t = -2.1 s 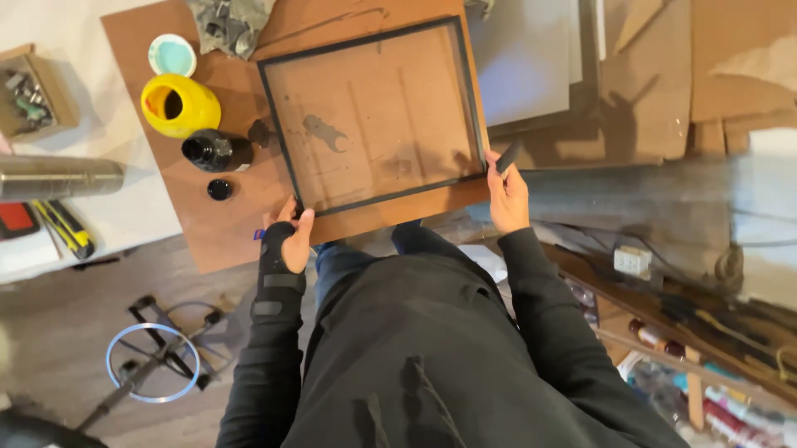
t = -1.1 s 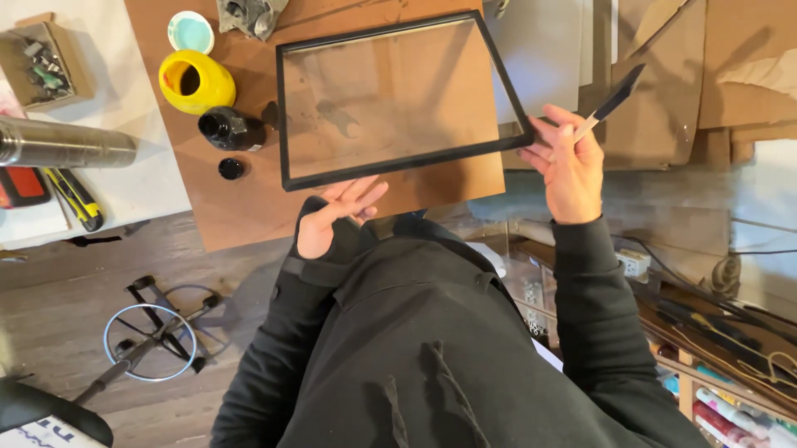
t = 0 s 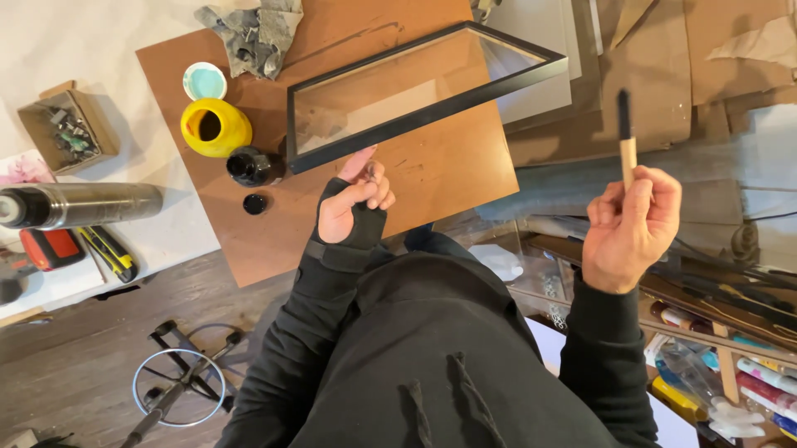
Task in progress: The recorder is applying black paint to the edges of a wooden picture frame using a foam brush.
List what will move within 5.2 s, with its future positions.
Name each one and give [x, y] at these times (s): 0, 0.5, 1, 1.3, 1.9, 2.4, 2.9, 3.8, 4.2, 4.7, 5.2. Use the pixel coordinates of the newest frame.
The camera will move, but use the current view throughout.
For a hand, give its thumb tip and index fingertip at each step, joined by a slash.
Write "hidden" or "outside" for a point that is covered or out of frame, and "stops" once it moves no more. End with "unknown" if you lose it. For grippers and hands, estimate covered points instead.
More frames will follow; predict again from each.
black foam brush with wooden handle: [628, 143] [493, 187] [360, 184] [350, 176] [346, 168] [351, 160] [347, 170] [349, 172] [468, 130] [539, 109] [533, 113]
left hand: [369, 192]/[372, 145] [382, 188]/[379, 137] [370, 161]/[385, 125] [391, 187]/[384, 125] [398, 188]/[394, 124] [400, 191]/[393, 126] [397, 188]/[393, 125] [398, 190]/[388, 126] [398, 192]/[380, 123] [393, 196]/[374, 129] [386, 202]/[365, 133]
right hand: [647, 180]/[640, 179] [543, 201]/[536, 194] [389, 189]/[395, 179] [372, 181]/[381, 171] [371, 170]/[380, 160] [373, 166]/[382, 156] [374, 172]/[382, 166] [377, 176]/[384, 165] [507, 131]/[507, 141] [562, 114]/[562, 122] [567, 119]/[568, 121]

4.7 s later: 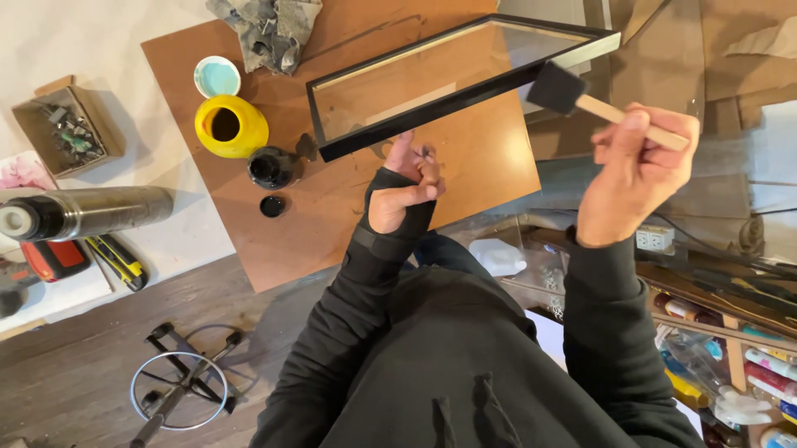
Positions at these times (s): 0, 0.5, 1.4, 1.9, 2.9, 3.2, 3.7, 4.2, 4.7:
black wooden picture frame with glass: [433, 77] [436, 81] [431, 81] [428, 86] [433, 97] [438, 91] [452, 103] [450, 119] [498, 114]
black foam brush with wooden handle: [596, 107] [589, 112] [470, 169] [613, 108] [620, 113] [689, 85] [549, 25] [547, 40] [627, 133]
left hand: [428, 198]/[411, 129] [421, 204]/[402, 133] [413, 210]/[397, 134] [404, 215]/[389, 147] [398, 223]/[378, 150] [407, 223]/[386, 152] [444, 250]/[418, 197] [439, 256]/[425, 222] [404, 209]/[407, 179]
right hand: [625, 112]/[621, 121] [627, 117]/[627, 120] [483, 188]/[485, 193] [609, 128]/[616, 133] [650, 120]/[648, 124] [738, 101]/[716, 98] [580, 13]/[569, 19] [577, 25]/[568, 34] [666, 117]/[649, 127]

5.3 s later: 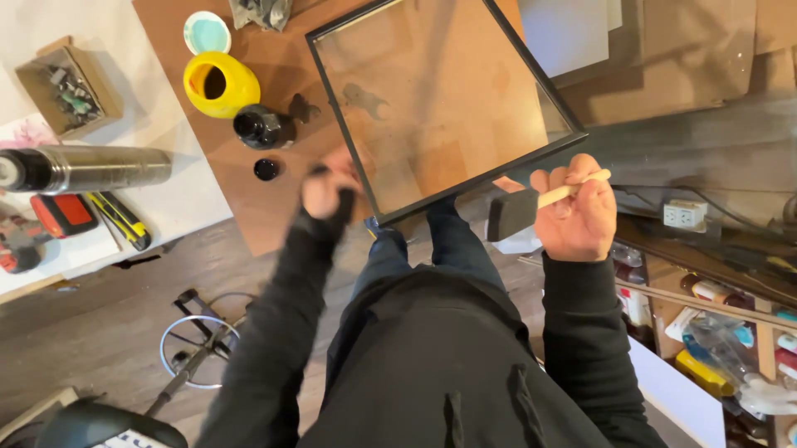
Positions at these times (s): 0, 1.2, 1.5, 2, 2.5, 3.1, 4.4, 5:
black wooden picture frame with glass: [433, 100] [422, 78] [408, 72] [402, 70] [404, 60] [409, 68] [424, 90] [420, 88]
black foam brush with wooden handle: [545, 199] [492, 244] [431, 229] [370, 247] [367, 226] [329, 270] [343, 289] [412, 290]
left hand: [354, 187]/[364, 175] [431, 219]/[441, 146] [425, 218]/[432, 136] [423, 212]/[419, 118] [431, 214]/[414, 121] [437, 221]/[423, 129] [456, 243]/[465, 156] [451, 237]/[457, 151]
right hand: [598, 184]/[577, 188] [499, 279]/[519, 276] [426, 252]/[435, 254] [358, 284]/[371, 298] [368, 265]/[352, 251] [321, 314]/[312, 302] [334, 316]/[343, 318] [437, 307]/[455, 301]

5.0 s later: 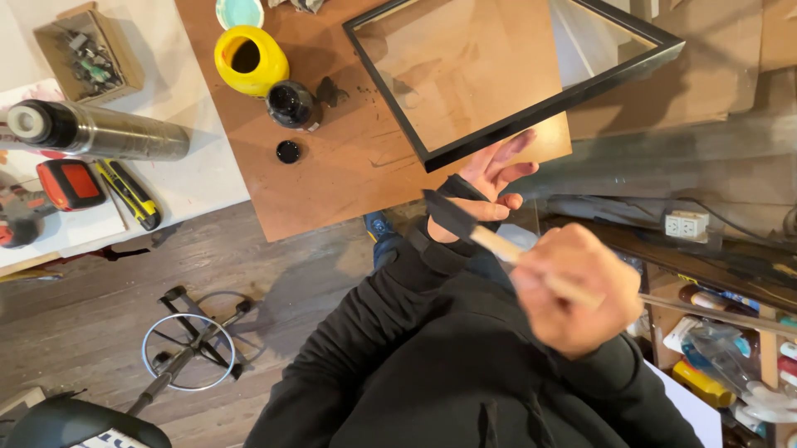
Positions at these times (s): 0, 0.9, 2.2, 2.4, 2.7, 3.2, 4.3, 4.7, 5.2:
black wooden picture frame with glass: [486, 60] [469, 57] [482, 56] [478, 56] [475, 59] [473, 61] [480, 59] [485, 58] [467, 83]
black foam brush with wooden handle: [494, 244] [644, 131] [625, 123] [730, 88] [706, 90] [671, 121] [709, 104] [741, 78] [575, 15]
left hand: [503, 211]/[515, 125] [458, 202]/[453, 121] [461, 205]/[449, 114] [459, 206]/[449, 114] [459, 210]/[447, 121] [460, 211]/[447, 121] [463, 210]/[455, 123] [470, 213]/[463, 127] [481, 250]/[455, 185]
right hand: [521, 260]/[541, 254] [688, 142]/[686, 147] [678, 124]/[677, 123] [756, 101]/[753, 101] [734, 103]/[732, 104] [709, 130]/[715, 128] [732, 121]/[731, 124] [757, 95]/[746, 84] [568, 12]/[558, 23]

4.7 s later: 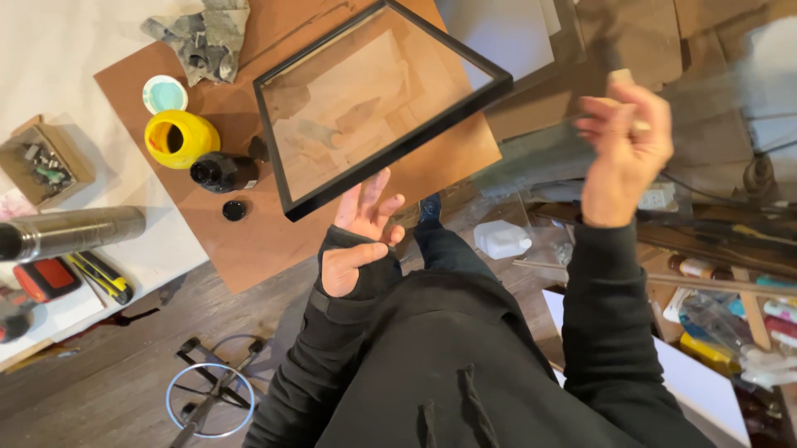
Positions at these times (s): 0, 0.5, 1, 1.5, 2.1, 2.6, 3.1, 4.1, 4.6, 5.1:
black wooden picture frame with glass: [366, 103] [376, 119] [377, 123] [409, 96] [399, 128] [380, 121] [368, 109] [366, 100] [386, 131] [385, 138]
black foam brush with wooden handle: [620, 82] [477, 34] [471, 37] [520, 52] [488, 176] [471, 158] [470, 190] [506, 182] [301, 220] [211, 227]
left hand: [381, 251]/[362, 169] [408, 281]/[377, 219] [403, 283]/[387, 238] [379, 261]/[381, 225] [316, 217]/[331, 190] [380, 238]/[386, 182] [360, 220]/[365, 156] [356, 209]/[342, 140] [412, 258]/[408, 207] [423, 264]/[411, 257]
right hand: [636, 98]/[628, 87] [469, 32]/[464, 43] [464, 32]/[463, 47] [516, 49]/[513, 63] [487, 185]/[486, 189] [469, 169]/[470, 169] [457, 206]/[453, 208] [495, 204]/[488, 205] [339, 253]/[322, 234] [246, 235]/[218, 232]

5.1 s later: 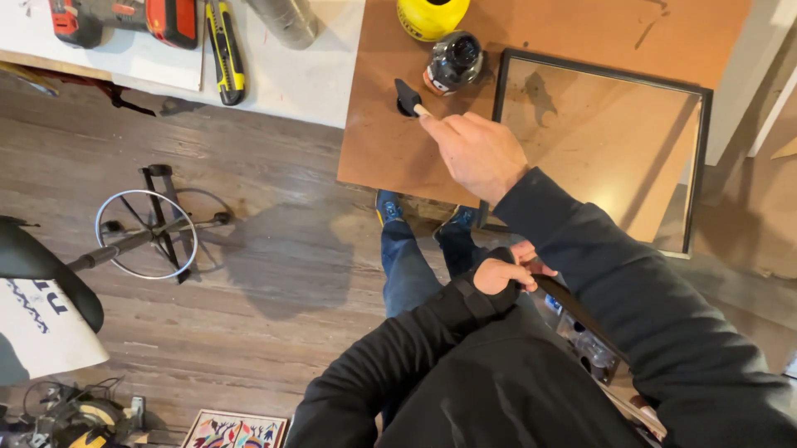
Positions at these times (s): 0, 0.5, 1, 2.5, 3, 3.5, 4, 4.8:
black wooden picture frame with glass: [595, 152] [596, 152] [605, 167] [679, 129] [674, 130] [674, 133] [675, 131] [675, 127]
black foam brush with wooden handle: [422, 112] [421, 112] [478, 130] [792, 235] outside outside outside outside
left hand: [529, 279]/[523, 266] [527, 278]/[521, 266] [530, 282]/[535, 285] [579, 200]/[622, 148] [578, 201]/[620, 150] [578, 205]/[626, 153] [578, 207]/[621, 156] [576, 212]/[623, 152]
right hand: [445, 145]/[425, 122] [442, 144]/[427, 123] [526, 142]/[504, 134] outside outside outside outside outside

